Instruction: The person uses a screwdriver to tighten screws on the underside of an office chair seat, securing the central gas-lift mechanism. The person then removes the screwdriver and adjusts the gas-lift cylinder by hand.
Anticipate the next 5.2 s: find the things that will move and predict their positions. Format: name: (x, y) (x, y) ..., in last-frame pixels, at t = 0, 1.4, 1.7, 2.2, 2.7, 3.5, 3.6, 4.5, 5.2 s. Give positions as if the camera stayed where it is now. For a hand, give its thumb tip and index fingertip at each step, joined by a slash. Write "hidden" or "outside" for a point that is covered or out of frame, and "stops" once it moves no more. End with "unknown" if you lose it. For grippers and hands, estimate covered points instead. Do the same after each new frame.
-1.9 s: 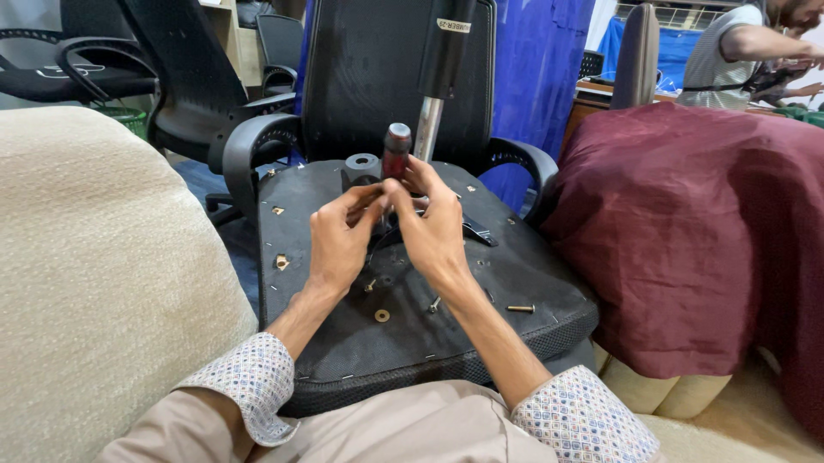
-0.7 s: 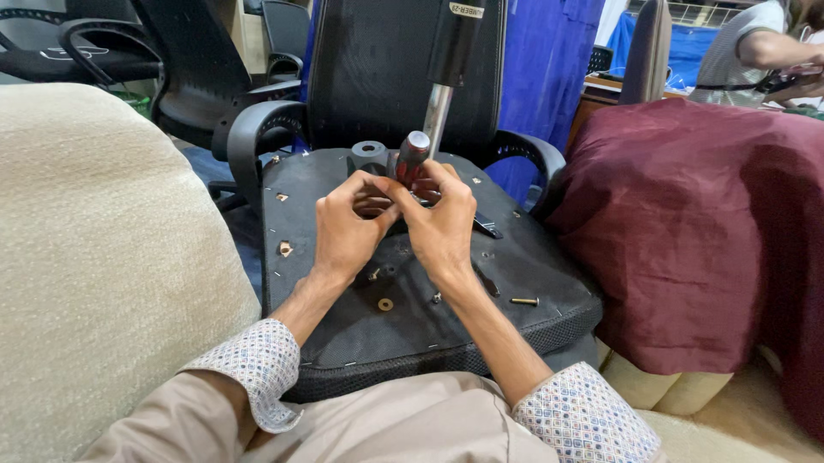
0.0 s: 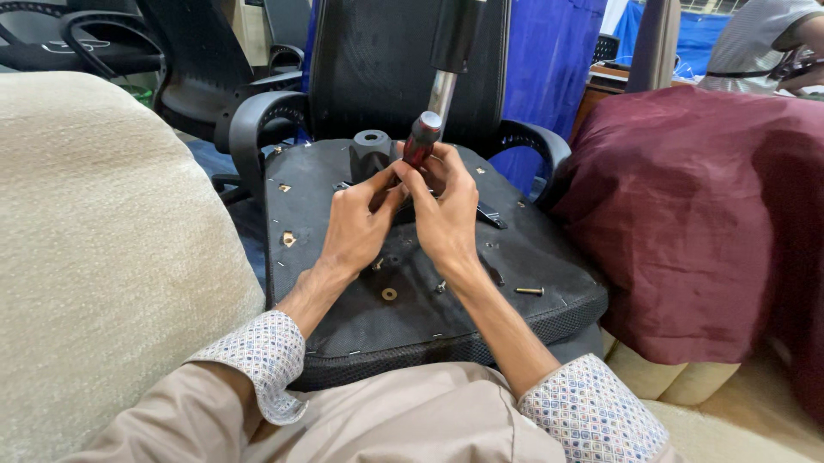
red and black screwdriver: (412, 156) (412, 159) (423, 159) (428, 165) (425, 163) (423, 161) (423, 160) (422, 153) (419, 159)
right hand: (398, 165)/(409, 148) (410, 175)/(424, 147) (405, 174)/(411, 157) (405, 171)/(416, 147) (403, 173)/(414, 152) (411, 168)/(424, 147) (414, 165)/(428, 138) (417, 165)/(421, 142) (409, 173)/(413, 150)

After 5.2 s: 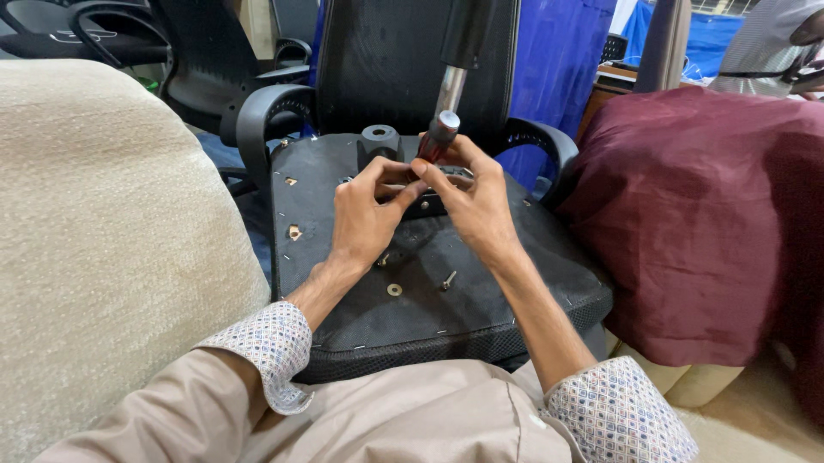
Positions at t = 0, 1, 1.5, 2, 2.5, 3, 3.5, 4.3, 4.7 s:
red and black screwdriver: (429, 153) (418, 147) (425, 147) (424, 146) (419, 147) (416, 149) (408, 150) (424, 139) (426, 143)
left hand: (419, 185)/(410, 173) (409, 176)/(403, 163) (413, 181)/(408, 165) (416, 177)/(406, 163) (411, 174)/(410, 159) (416, 176)/(413, 156) (415, 177)/(397, 172) (419, 171)/(415, 157) (427, 174)/(405, 163)
right hand: (418, 166)/(422, 144) (409, 172)/(418, 135) (414, 160)/(419, 129) (421, 158)/(429, 120) (430, 153)/(431, 122) (421, 155)/(427, 127) (406, 168)/(419, 133) (423, 147)/(434, 116) (410, 146)/(418, 112)

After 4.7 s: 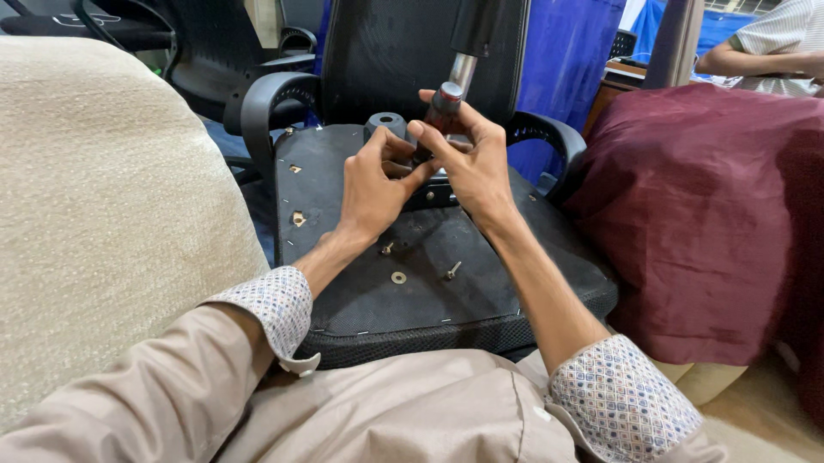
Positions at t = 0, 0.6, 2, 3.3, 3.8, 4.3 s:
left hand: (432, 161)/(410, 150) (426, 159)/(410, 147) (420, 157)/(407, 152) (418, 155)/(417, 147) (417, 154)/(410, 147) (423, 161)/(417, 150)
right hand: (415, 132)/(424, 98) (419, 134)/(434, 106) (418, 132)/(423, 103) (423, 133)/(436, 108) (422, 138)/(439, 110) (418, 132)/(436, 93)

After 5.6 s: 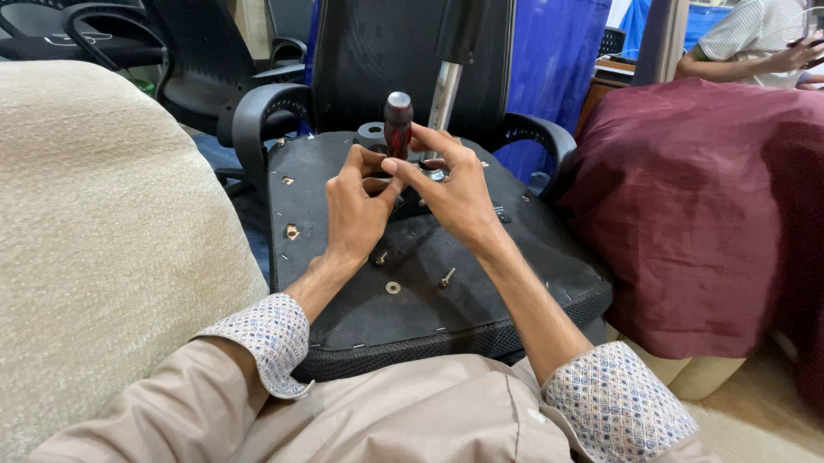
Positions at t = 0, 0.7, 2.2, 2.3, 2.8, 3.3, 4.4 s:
red and black screwdriver: (397, 144) (395, 143) (400, 132) (394, 130) (406, 135) (429, 129) (432, 133)
left hand: (401, 171)/(387, 167) (403, 169)/(383, 165) (404, 151)/(392, 135) (394, 141)/(385, 121) (394, 100)/(398, 79) (432, 106)/(442, 81) (444, 115)/(453, 87)
right hand: (397, 165)/(410, 126) (394, 165)/(401, 135) (387, 121)/(404, 94) (386, 117)/(396, 89) (411, 119)/(405, 105) (408, 128)/(413, 123) (425, 130)/(441, 113)

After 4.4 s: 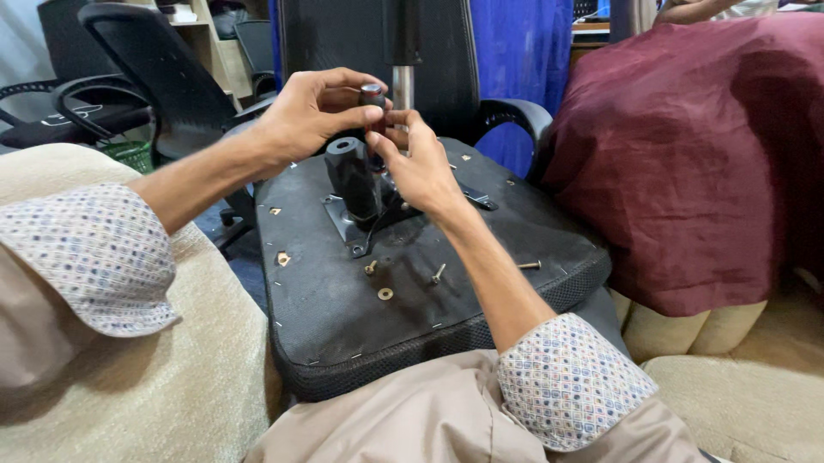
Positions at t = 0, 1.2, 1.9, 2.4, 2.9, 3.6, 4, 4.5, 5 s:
left hand: (377, 116)/(385, 88) (379, 129)/(385, 97) (383, 130)/(360, 102) (374, 131)/(361, 96) (375, 137)/(378, 92) (373, 133)/(344, 113) (379, 134)/(375, 99) (376, 131)/(389, 99) (371, 123)/(384, 91)
right hand: (367, 135)/(383, 115) (365, 150)/(376, 129) (357, 157)/(371, 143) (361, 159)/(375, 146) (364, 161)/(380, 143) (359, 166)/(370, 143) (363, 155)/(373, 136) (374, 156)/(377, 139) (378, 141)/(384, 109)

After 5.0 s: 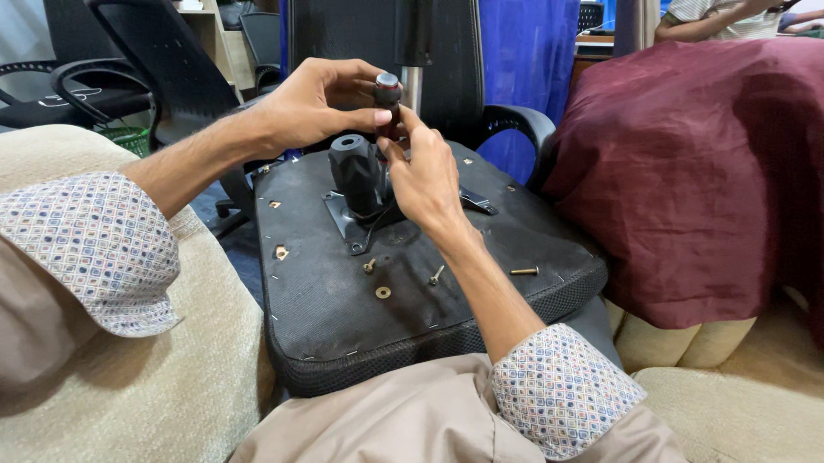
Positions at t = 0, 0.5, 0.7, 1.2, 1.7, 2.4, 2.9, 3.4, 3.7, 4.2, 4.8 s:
red and black screwdriver: (389, 130) (393, 122) (393, 122) (392, 124) (385, 131) (378, 141) (366, 144) (371, 139) (368, 145) (370, 142) (376, 143)
left hand: (379, 121)/(393, 89) (388, 111)/(401, 76) (387, 109)/(401, 78) (390, 112)/(399, 81) (392, 127)/(382, 79) (391, 128)/(392, 91) (374, 131)/(365, 106) (375, 129)/(392, 102) (375, 131)/(350, 110) (374, 131)/(358, 98) (373, 133)/(359, 101)
right hand: (385, 139)/(392, 107) (390, 131)/(398, 101) (390, 132)/(398, 102) (391, 134)/(397, 100) (378, 148)/(382, 131) (369, 160)/(375, 144) (357, 165)/(371, 144) (365, 153)/(378, 133) (361, 166)/(374, 141) (361, 164)/(377, 137) (364, 167)/(378, 145)

